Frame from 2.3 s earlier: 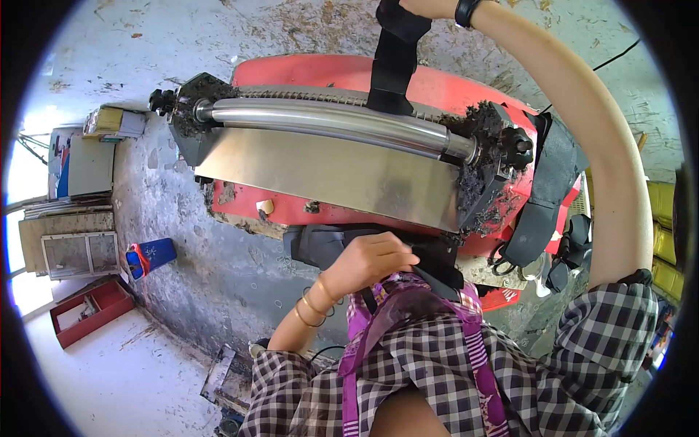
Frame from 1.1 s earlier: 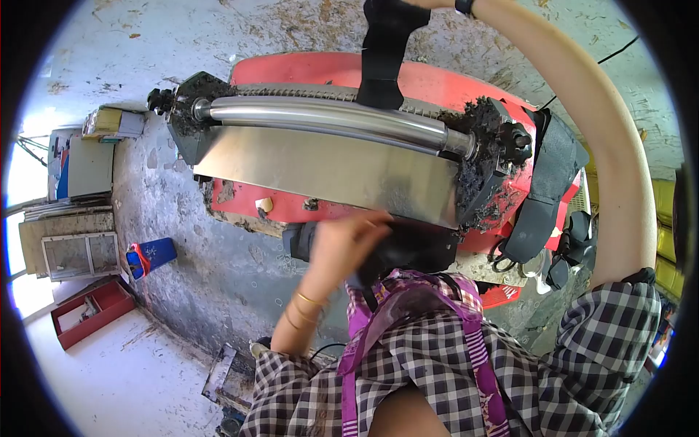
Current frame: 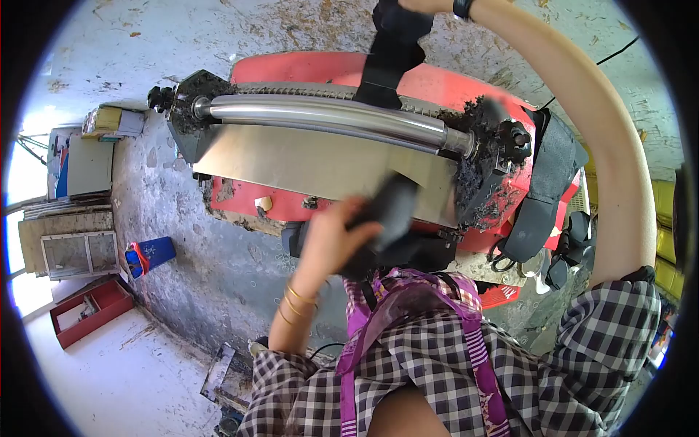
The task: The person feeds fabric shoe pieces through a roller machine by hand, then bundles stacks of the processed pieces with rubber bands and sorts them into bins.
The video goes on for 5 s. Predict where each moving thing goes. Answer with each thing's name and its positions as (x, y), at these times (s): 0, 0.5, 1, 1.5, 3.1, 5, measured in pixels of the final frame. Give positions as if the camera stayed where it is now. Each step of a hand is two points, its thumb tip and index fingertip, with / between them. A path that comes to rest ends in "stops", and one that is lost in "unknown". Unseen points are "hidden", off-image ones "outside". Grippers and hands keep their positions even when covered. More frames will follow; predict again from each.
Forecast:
bunch of black fabric shoe pieces: hidden (388, 76) (389, 78) (390, 79) (386, 50) (388, 49)

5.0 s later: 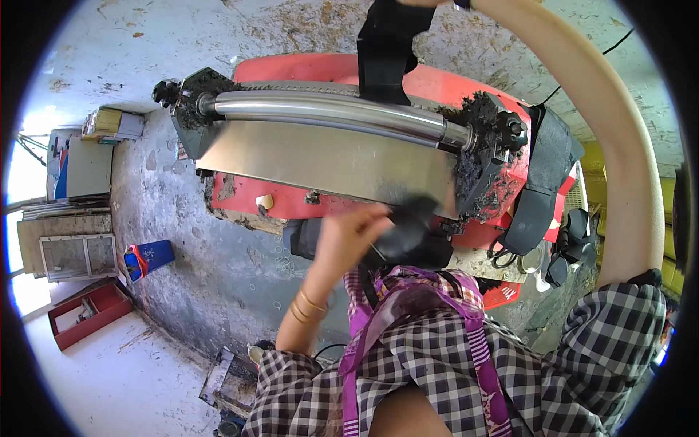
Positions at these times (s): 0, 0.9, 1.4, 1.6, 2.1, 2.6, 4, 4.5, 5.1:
bunch of black fabric shoe pieces: (388, 49) (403, 34) (589, 22) (595, 142) (541, 179) stops
bunch of black fabric shoe pieces: hidden hidden hidden hidden (363, 206) (364, 146) (387, 53) (397, 76) (394, 63)
black fabric shoe piece: (402, 229) (394, 67) hidden hidden hidden hidden hidden hidden hidden
black fabric shoe piece: hidden hidden hidden hidden hidden hidden (418, 247) (369, 156) hidden
left hand: (373, 209)/(366, 195) (427, 246)/(424, 239) (422, 245)/(420, 240) (411, 255)/(411, 249) (357, 190)/(346, 176) (427, 252)/(425, 243) (401, 234)/(403, 215) (430, 246)/(427, 242) (375, 210)/(372, 195)
right hand: (395, 18)/(386, 22) outside unknown

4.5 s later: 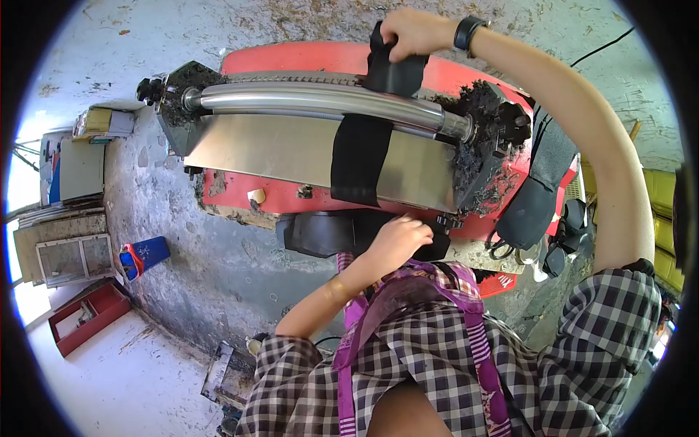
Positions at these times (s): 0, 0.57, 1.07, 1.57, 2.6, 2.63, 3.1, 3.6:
bunch of black fabric shoe pieces: (391, 63) (387, 50) (386, 57) (383, 49) (376, 32) (375, 35) (384, 59) (385, 41)
black fabric shoe piece: hidden (379, 211) (360, 145) hidden hidden hidden hidden hidden
black fabric shoe piece: hidden hidden hidden hidden (391, 222) (372, 213) (361, 149) hidden
left hand: (427, 240)/(424, 236) (370, 205)/(366, 189) (424, 242)/(423, 233) unknown
right hand: (398, 52)/(394, 44) (396, 18)/(378, 15) (388, 44)/(389, 35) unknown

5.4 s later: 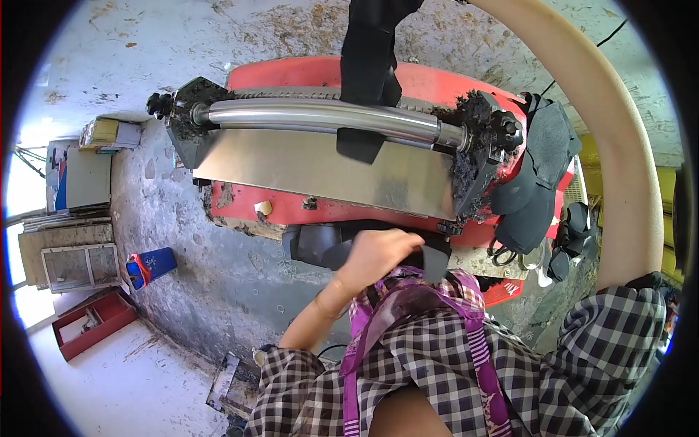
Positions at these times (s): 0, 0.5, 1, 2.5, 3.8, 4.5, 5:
bunch of black fabric shoe pieces: hidden (380, 81) hidden (381, 60) hidden (536, 185) (536, 185)
bunch of black fabric shoe pieces: hidden hidden hidden hidden hidden (430, 259) (359, 157)

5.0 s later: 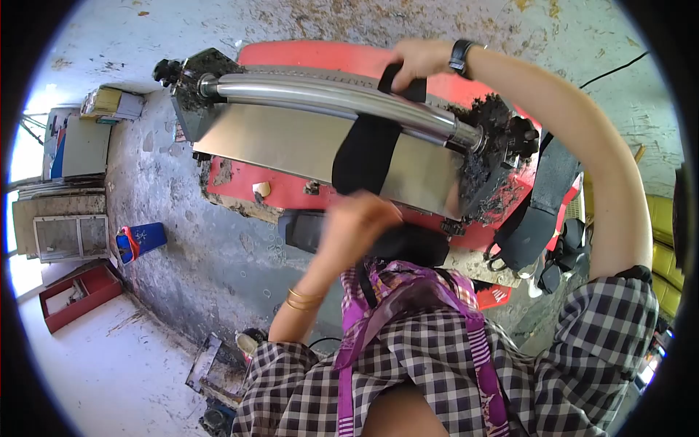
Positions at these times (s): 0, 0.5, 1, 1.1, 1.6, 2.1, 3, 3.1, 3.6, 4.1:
bunch of black fabric shoe pieces: (369, 147) (396, 59) (404, 82) (404, 70) (405, 53) (409, 65) (401, 75) (403, 61) (413, 53) (404, 61)
black fabric shoe piece: hidden (430, 252) (372, 159) (371, 155) hidden hidden hidden hidden hidden hidden
black fabric shoe piece: hidden hidden hidden hidden (381, 210) (373, 150) hidden hidden hidden hidden
black fabric shoe piece: hidden hidden hidden hidden hidden hidden (372, 160) (380, 137) hidden hidden
black fabric shoe piece: hidden hidden hidden hidden hidden hidden hidden hidden (363, 216) (359, 144)
left hand: (397, 222)/(395, 214) (405, 245)/(411, 234) (405, 229)/(403, 223) (421, 245)/(419, 234) (370, 206)/(365, 189) (421, 249)/(420, 237) (415, 238)/(415, 227) (421, 239)/(421, 226) (364, 195)/(353, 175) (418, 225)/(413, 213)
right hand: (399, 87)/(398, 79) outside (405, 86)/(407, 73) (412, 59)/(407, 48) (413, 24)/(410, 18) (415, 49)/(413, 36) (403, 70)/(405, 59) (412, 43)/(413, 38) (421, 25)/(414, 23) (410, 36)/(407, 28)

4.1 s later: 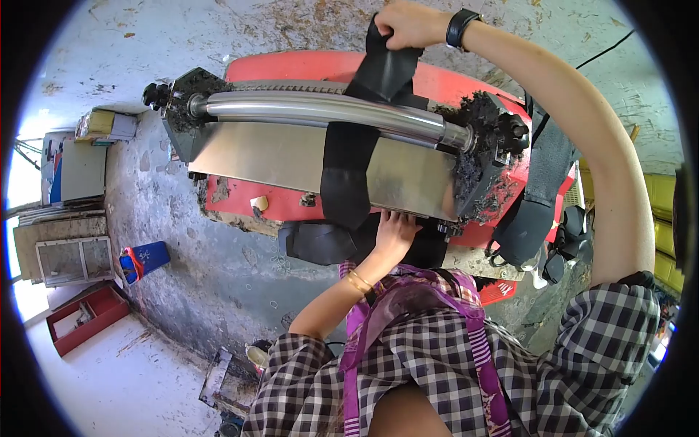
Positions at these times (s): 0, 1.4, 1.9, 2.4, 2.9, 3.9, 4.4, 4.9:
bunch of black fabric shoe pieces: (388, 66) (381, 45) (385, 84) (386, 40) (393, 84) (386, 67) (388, 44) (381, 71)
black fabric shoe piece: hidden (413, 250) (365, 164) (379, 79) hidden hidden hidden hidden
black fabric shoe piece: hidden hidden hidden (422, 260) (379, 182) hidden hidden hidden
black fabric shoe piece: hidden hidden hidden hidden hidden (367, 185) (363, 132) hidden
left hand: (415, 227)/(410, 215) (399, 241)/(400, 227) (394, 228)/(390, 218) (399, 252)/(399, 235) (352, 195)/(353, 181) (362, 162)/(345, 144) (411, 243)/(412, 231) (355, 156)/(345, 141)
right hand: (392, 40)/(388, 33) outside (393, 81)/(396, 75) outside (398, 85)/(397, 90) (392, 84)/(393, 88) (405, 6)/outside (398, 98)/(391, 88)

